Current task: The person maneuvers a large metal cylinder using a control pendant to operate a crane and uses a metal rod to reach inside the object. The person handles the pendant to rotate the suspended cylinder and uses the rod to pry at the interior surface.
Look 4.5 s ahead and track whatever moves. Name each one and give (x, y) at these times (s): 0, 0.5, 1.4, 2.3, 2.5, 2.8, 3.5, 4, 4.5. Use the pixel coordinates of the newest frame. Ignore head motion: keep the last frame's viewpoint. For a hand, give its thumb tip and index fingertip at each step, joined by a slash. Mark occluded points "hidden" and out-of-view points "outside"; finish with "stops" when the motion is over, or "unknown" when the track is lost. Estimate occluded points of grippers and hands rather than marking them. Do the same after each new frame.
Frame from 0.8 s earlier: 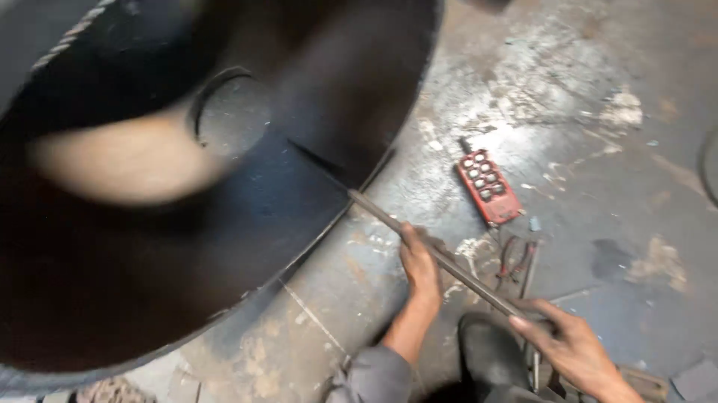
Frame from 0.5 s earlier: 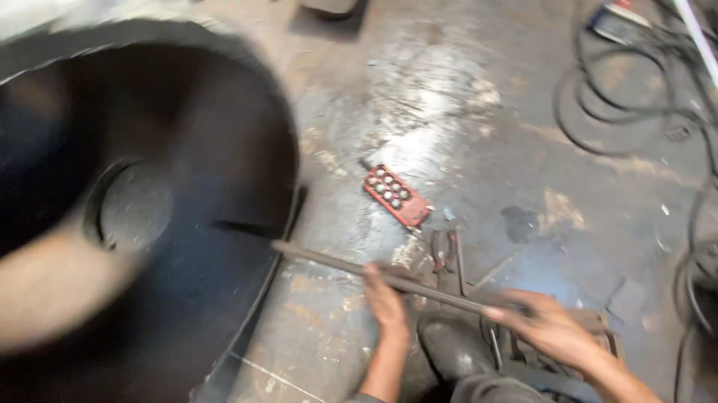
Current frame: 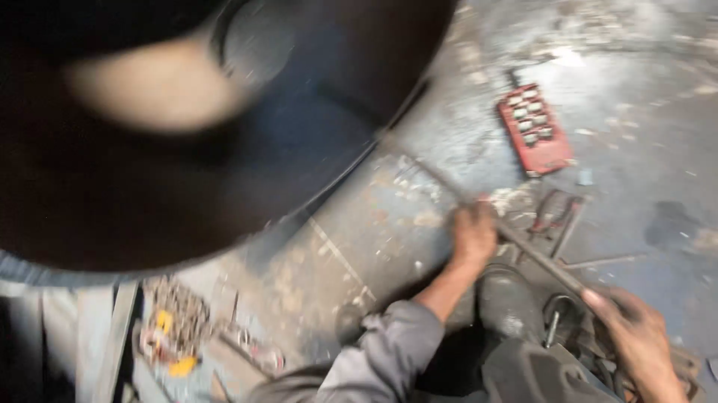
long metal rebar rod: (477, 209) (440, 220) (404, 208) (475, 210) (463, 224) (497, 201) (439, 214) (446, 199) (461, 199)
left hand: (482, 194)/(483, 197) (454, 210)/(450, 213) (411, 190)/(396, 196) (496, 209)/(470, 216) (489, 221)/(470, 231) (513, 211)/(494, 217) (453, 217)/(451, 215) (476, 213)/(466, 210) (496, 217)/(484, 214)
right hand: (576, 295)/(576, 296) (548, 290)/(553, 316) (503, 265)/(502, 286) (585, 300)/(579, 327) (588, 305)/(590, 336) (588, 287)/(592, 312) (540, 273)/(541, 288) (542, 267)/(540, 278) (550, 283)/(561, 286)

